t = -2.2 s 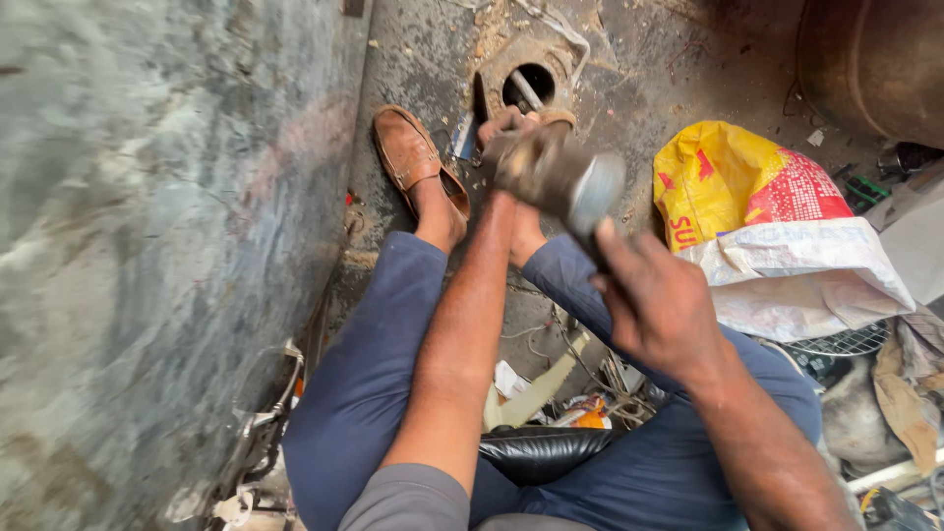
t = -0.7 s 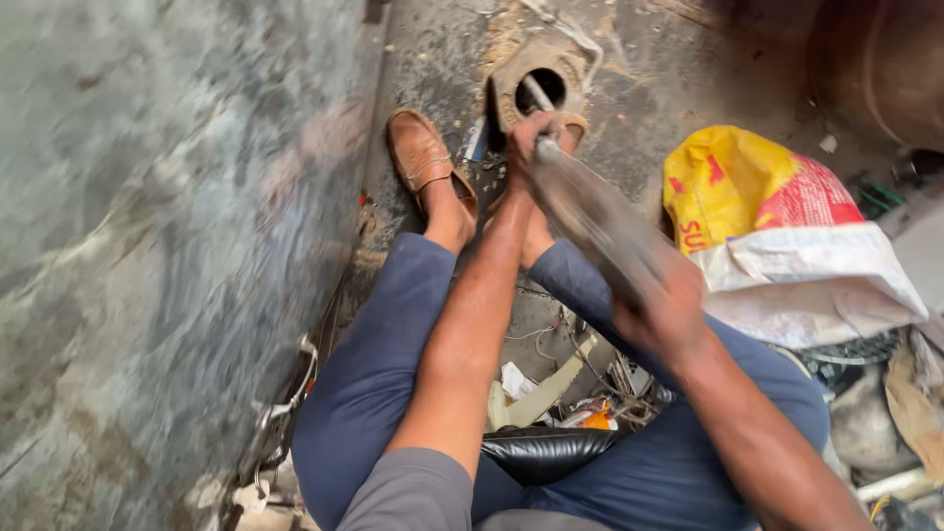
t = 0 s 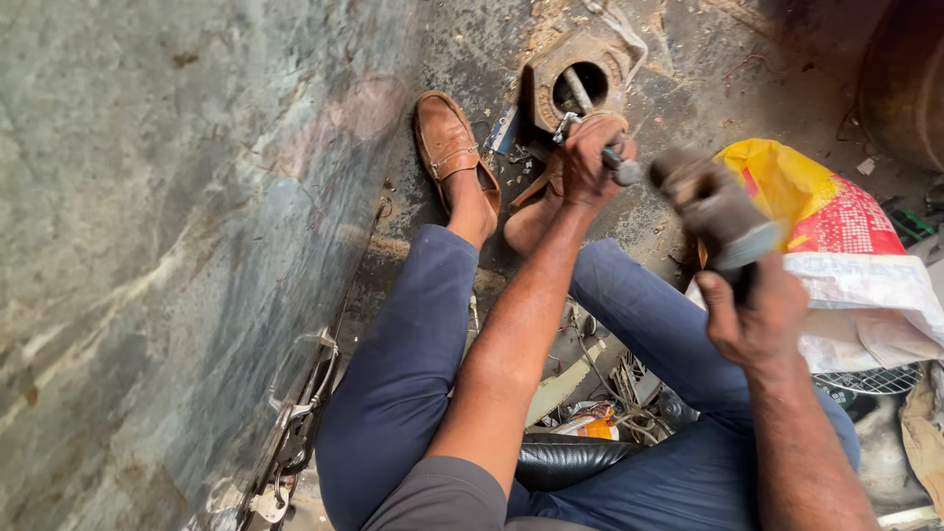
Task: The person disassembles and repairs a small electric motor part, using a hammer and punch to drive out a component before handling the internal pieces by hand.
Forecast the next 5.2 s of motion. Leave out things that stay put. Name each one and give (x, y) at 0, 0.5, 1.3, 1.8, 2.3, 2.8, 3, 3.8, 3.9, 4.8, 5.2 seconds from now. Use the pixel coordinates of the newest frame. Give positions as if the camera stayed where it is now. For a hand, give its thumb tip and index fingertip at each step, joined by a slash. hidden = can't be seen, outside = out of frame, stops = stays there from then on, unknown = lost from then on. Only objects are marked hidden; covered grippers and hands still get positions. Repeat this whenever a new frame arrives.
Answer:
short-handled sledge hammer: (714, 209) (804, 363) (701, 251) (743, 287) (711, 163) (715, 154) (710, 152) (721, 301) (636, 225) (617, 158) (713, 134)
long steel chisel punch: (609, 158) (615, 155) (612, 146) (615, 151) (611, 137) (514, 96) (532, 96) (588, 130) (582, 132) (591, 134) (595, 135)
left hand: (630, 135)/(614, 146) (630, 137)/(609, 149) (631, 138)/(630, 131) (633, 139)/(626, 133) (628, 121)/(614, 134) (521, 85)/(507, 97) (537, 86)/(524, 98) (600, 123)/(582, 134) (599, 118)/(578, 129) (612, 130)/(598, 124) (614, 122)/(602, 133)
right hand: (702, 264)/(735, 234) (709, 274)/(722, 254) (690, 270)/(707, 257) (685, 266)/(704, 256) (719, 220)/(706, 235) (723, 216)/(696, 235) (719, 213)/(700, 233) (661, 260)/(671, 238) (642, 229)/(661, 215) (648, 221)/(666, 220) (725, 193)/(694, 223)

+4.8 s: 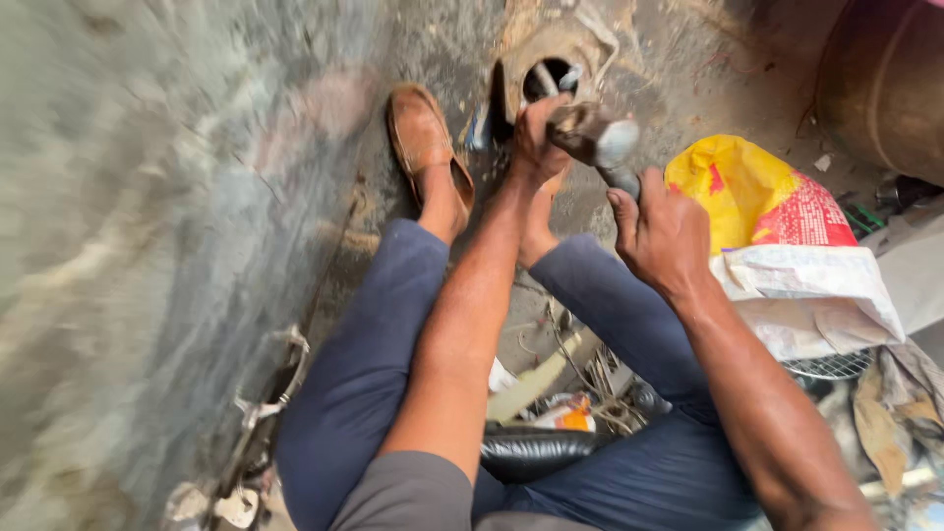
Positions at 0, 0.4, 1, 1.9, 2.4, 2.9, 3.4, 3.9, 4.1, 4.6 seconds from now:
short-handled sledge hammer: (594, 139) (695, 112) (674, 126) stops
long steel chisel punch: (569, 113) (575, 114) (622, 141) (610, 118) stops
small grey cast-metal part: (557, 92) (557, 92) (557, 92) (557, 92) (564, 107) (564, 175) (551, 86) (551, 88) (542, 111) (560, 135)
small dark metal fragment: hidden hidden hidden hidden hidden hidden hidden (542, 156) (529, 140) (542, 171)
left hand: (591, 111)/(577, 105) (593, 104)/(581, 115) (629, 162)/(621, 135) (606, 137)/(608, 118) (501, 146)/(472, 128) (499, 181)/(504, 187) (481, 131)/(457, 111) (482, 126)/(471, 126) (475, 147)/(464, 141) (481, 146)/(477, 130)
right hand: (628, 204)/(646, 203) (705, 174)/(675, 206) (655, 187)/(672, 180) (744, 252)/(784, 208) (685, 223)/(711, 184) (604, 159)/(610, 141) (523, 92)/(529, 79) (548, 147)/(544, 143) (528, 144)/(525, 141) (534, 164)/(542, 154)

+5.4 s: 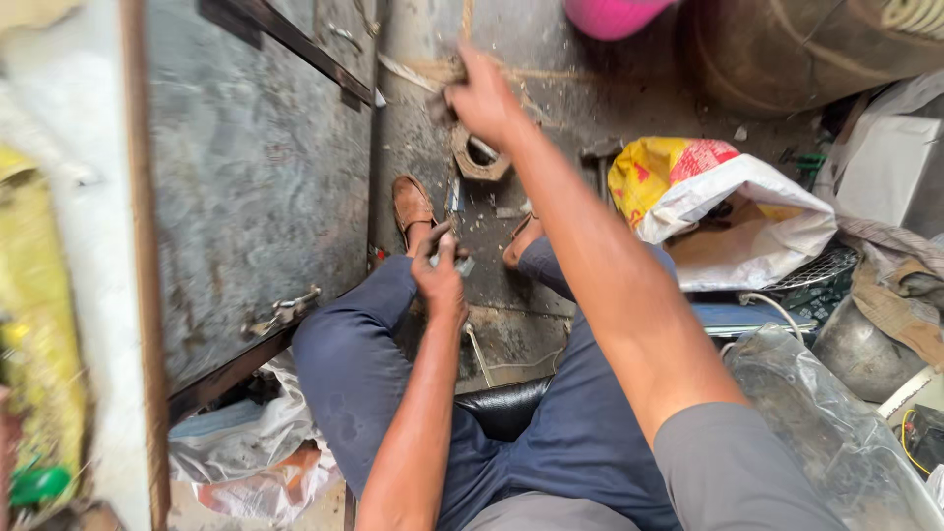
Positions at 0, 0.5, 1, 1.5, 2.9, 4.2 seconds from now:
small grey cast-metal part: (448, 258) (421, 314) (432, 435) (423, 419) (301, 410) (274, 351)
small dark metal fragment: (511, 204) (473, 223) (506, 370) (487, 393) (388, 341) hidden
left hand: (450, 236)/(448, 225) (396, 282)/(414, 269) (424, 417)/(428, 405) (418, 397)/(430, 375) (351, 390)/(326, 374) (297, 314)/(295, 310)
right hand: (455, 98)/(444, 60) (480, 210)/(467, 203) (508, 362)/(499, 353) (495, 394)/(488, 377) (412, 346)/(399, 335) outside

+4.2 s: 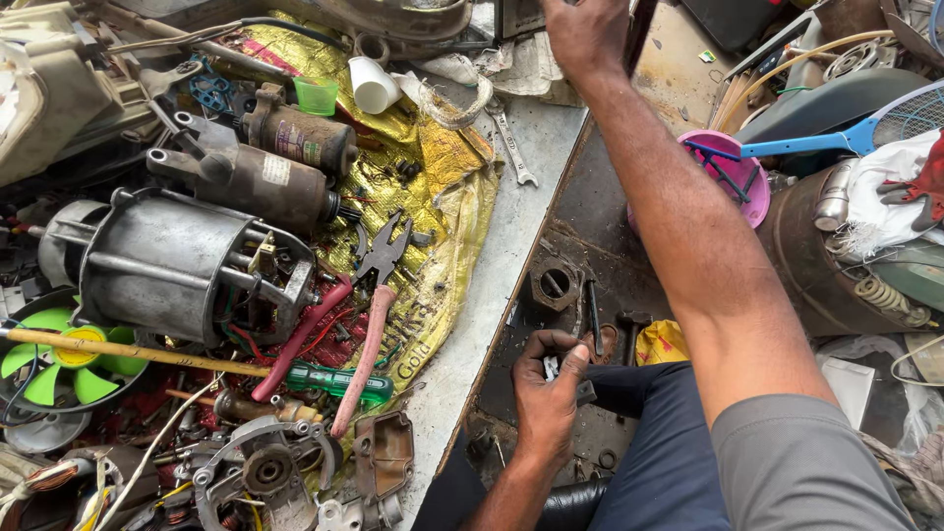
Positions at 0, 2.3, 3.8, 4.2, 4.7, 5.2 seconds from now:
small grey cast-metal part: (558, 373) (547, 355) outside (692, 432) (717, 432) (711, 415)
left hand: (585, 351)/(573, 350) (564, 339)/(554, 319) outside (684, 383)/(727, 384) (708, 417)/(745, 391) (686, 417)/(719, 381)
right hand: outside (701, 61)/(656, 59) (381, 494)/(349, 479) (715, 448)/(697, 423) (684, 454)/(734, 436) (714, 433)/(712, 401)

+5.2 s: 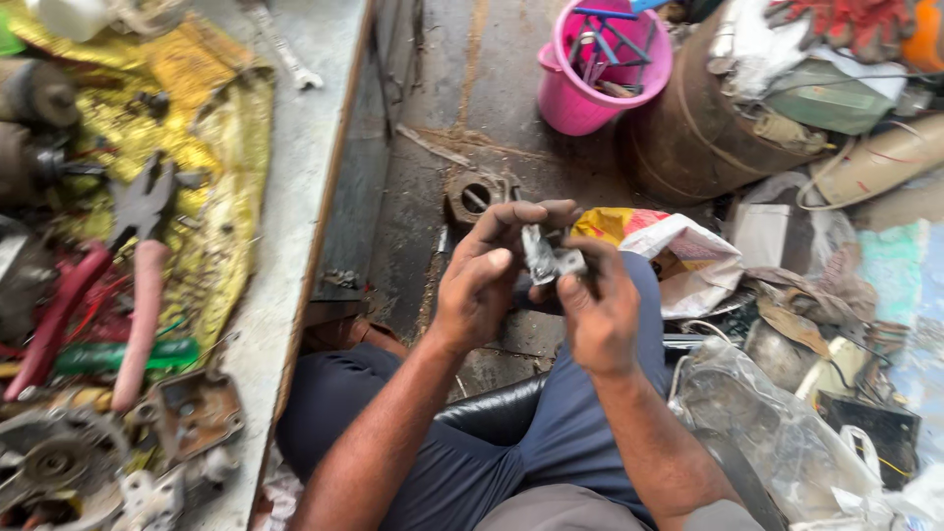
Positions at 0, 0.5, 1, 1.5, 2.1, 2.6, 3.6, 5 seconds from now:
small grey cast-metal part: (547, 257) (573, 252) (572, 244) (570, 250) (578, 259) (572, 257) (565, 252) (575, 258)
left hand: (499, 261)/(536, 217) (554, 265)/(558, 223) (556, 265)/(551, 217) (571, 286)/(570, 218) (571, 276)/(567, 226) (550, 242)/(553, 240) (560, 281)/(561, 219) (550, 275)/(568, 236)
right hand: (565, 275)/(567, 245) (620, 248)/(575, 253) (583, 271)/(598, 227) (580, 276)/(593, 236) (603, 274)/(599, 239) (610, 250)/(570, 247) (582, 274)/(589, 241) (586, 281)/(604, 239)

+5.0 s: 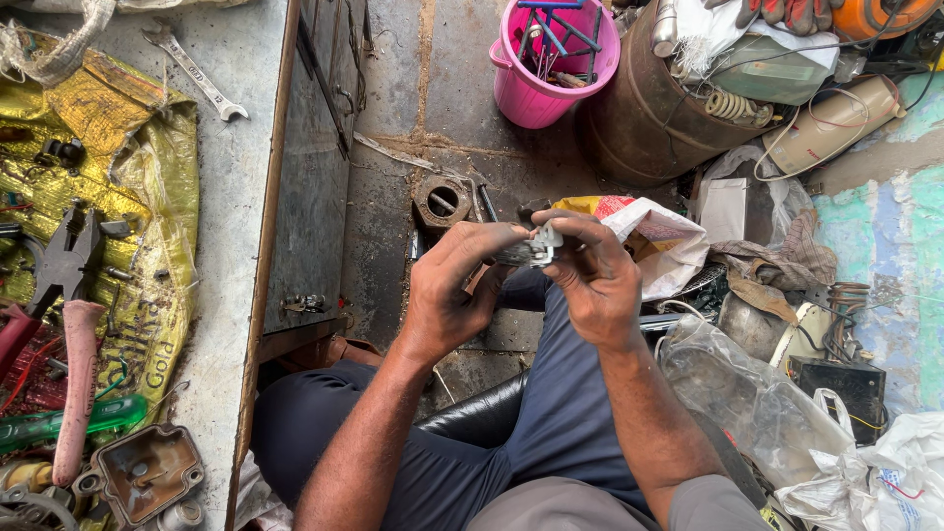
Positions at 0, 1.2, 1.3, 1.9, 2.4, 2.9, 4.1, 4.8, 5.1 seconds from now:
small grey cast-metal part: (529, 248) (517, 237) (511, 236) (515, 241) (519, 233) (530, 231) (521, 225) (518, 233) (521, 236)
left hand: (508, 268)/(518, 228) (517, 264)/(507, 198) (517, 263)/(510, 196) (537, 278)/(516, 203) (534, 271)/(518, 196) (551, 280)/(521, 183) (528, 266)/(510, 189) (536, 282)/(511, 192) (540, 275)/(510, 194)
right hand: (545, 269)/(556, 225) (535, 262)/(565, 226) (537, 257)/(565, 217) (534, 250)/(539, 223) (542, 233)/(546, 206) (550, 226)/(551, 207) (508, 262)/(534, 199) (508, 260)/(537, 208) (512, 256)/(538, 209)

